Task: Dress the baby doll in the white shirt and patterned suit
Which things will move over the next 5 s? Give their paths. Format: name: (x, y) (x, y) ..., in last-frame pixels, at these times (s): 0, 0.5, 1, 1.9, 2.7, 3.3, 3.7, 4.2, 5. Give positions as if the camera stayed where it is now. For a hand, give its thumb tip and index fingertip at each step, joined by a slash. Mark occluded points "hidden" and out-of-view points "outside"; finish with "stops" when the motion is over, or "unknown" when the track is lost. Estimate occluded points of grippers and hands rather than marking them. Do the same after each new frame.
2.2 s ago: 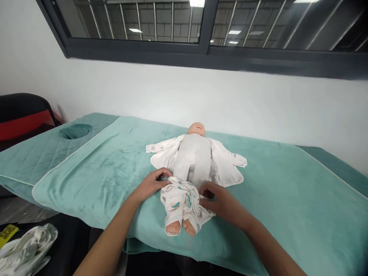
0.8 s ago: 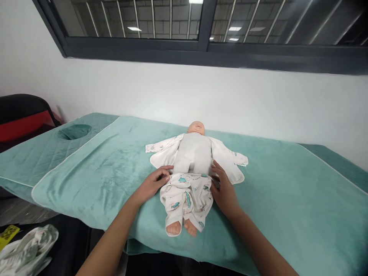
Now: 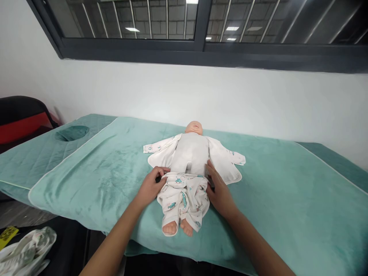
patterned baby pants: (183, 199) (188, 193) (189, 188) (189, 181) (193, 178) (193, 180) (195, 179) (198, 178) (196, 181)
left hand: (167, 177)/(163, 178) (172, 166)/(168, 168) (172, 154)/(174, 157) (184, 138)/(181, 143) (180, 158)/(183, 156) (180, 156)/(182, 153) (181, 151)/(176, 152) (183, 149)/(179, 148) (180, 145)/(178, 149)
right hand: (207, 184)/(205, 165) (211, 172)/(203, 162) (211, 158)/(210, 161) (207, 144)/(206, 147) (209, 151)/(213, 158) (211, 159)/(212, 161) (211, 155)/(217, 156) (210, 150)/(213, 148) (209, 149)/(209, 150)

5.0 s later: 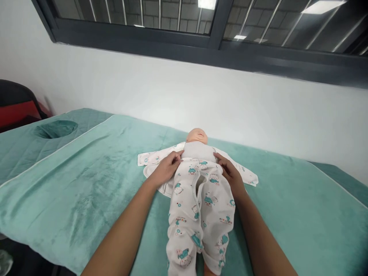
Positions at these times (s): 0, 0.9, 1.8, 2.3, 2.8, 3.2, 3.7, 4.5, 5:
patterned baby pants: (201, 211) (200, 200) (197, 198) (197, 201) (197, 203) (196, 203) (195, 220) (209, 214) (229, 258)
left hand: (183, 160)/(179, 164) (182, 151)/(182, 153) (180, 147)/(182, 146) (178, 150)/(184, 143) (168, 180)/(177, 173) outside/(178, 246) outside outside/(214, 268) outside
right hand: (218, 168)/(218, 168) (210, 153)/(213, 156) (211, 149)/(211, 150) (214, 153)/(212, 151) (220, 248)/(218, 242) (191, 270)/(185, 274) outside (220, 273)/(215, 267) outside

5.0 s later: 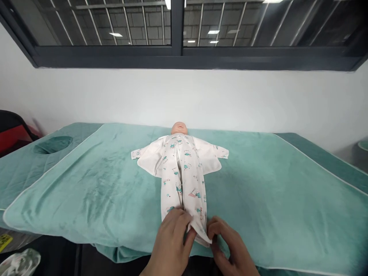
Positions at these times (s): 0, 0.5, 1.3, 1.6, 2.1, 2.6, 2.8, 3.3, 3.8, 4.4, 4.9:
white buttoned baby shirt: (154, 156) (154, 156) (153, 153) (153, 152) (154, 154) (154, 157) (154, 159) (161, 147) (181, 155) (179, 159) (179, 160)
left hand: (190, 228)/(195, 223) (157, 181)/(160, 174) unknown
right hand: (215, 244)/(214, 248) (203, 181)/(194, 174) (193, 169)/(189, 167) (201, 176)/(193, 178) (212, 174)/(205, 172) (214, 178)/(211, 180) (218, 166)/(220, 164) (202, 136)/(202, 143) (187, 138)/(189, 141) (181, 130)/(181, 133) (179, 133)/(179, 134)

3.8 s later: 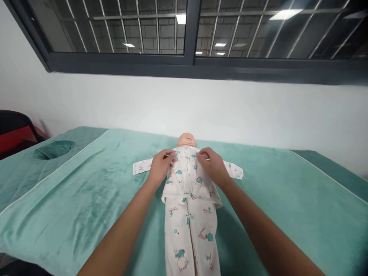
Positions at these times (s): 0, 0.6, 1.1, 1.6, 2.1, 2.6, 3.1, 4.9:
left hand: (175, 153)/(177, 156) (184, 140)/(185, 144) (187, 144)/(186, 146) (187, 149)/(186, 144) (185, 150)/(188, 144) (186, 147)/(186, 143) (186, 148)/(185, 144) unknown
right hand: (197, 154)/(199, 157) (189, 143)/(189, 147) (187, 147)/(187, 147) (187, 152)/(186, 147) (187, 150)/(188, 146) (186, 150)/(188, 147) (187, 149)/(188, 148) (190, 160)/(194, 166)

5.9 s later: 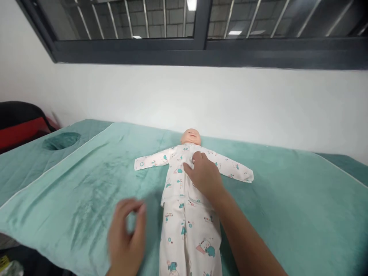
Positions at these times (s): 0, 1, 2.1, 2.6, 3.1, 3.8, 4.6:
left hand: (154, 191)/(155, 188) (187, 159)/(188, 160) (190, 156)/(190, 156) (190, 155)/(188, 157) (189, 156)/(190, 156) (189, 156)/(190, 157) (185, 160)/(186, 157)
right hand: (188, 163)/(193, 163) (193, 158)/(193, 156) (194, 157)/(192, 155) (193, 157)/(191, 155) (193, 157)/(193, 160) (193, 158)/(193, 156) (190, 161)/(190, 156)

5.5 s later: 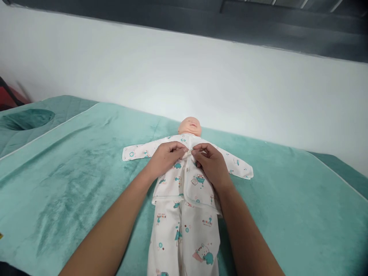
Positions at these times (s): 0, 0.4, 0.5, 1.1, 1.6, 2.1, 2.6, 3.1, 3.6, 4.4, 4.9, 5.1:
left hand: (188, 150)/(188, 155) (187, 157)/(183, 166) (187, 158)/(184, 166) (186, 162)/(185, 168) (187, 171)/(187, 172) (190, 166)/(191, 168) (190, 164)/(188, 165) (189, 164)/(185, 167) (187, 167)/(187, 167) (187, 165)/(187, 162) (187, 173)/(192, 166) (189, 165)/(190, 163)
right hand: (193, 151)/(194, 151) (180, 179)/(193, 175) (186, 178)/(193, 177) (190, 172)/(198, 179) (191, 164)/(199, 176) (193, 161)/(197, 172) (193, 161)/(193, 169) (189, 170)/(191, 168) (185, 169)/(190, 168) (189, 166)/(192, 165) (193, 163)/(194, 161) (195, 162)/(196, 162)

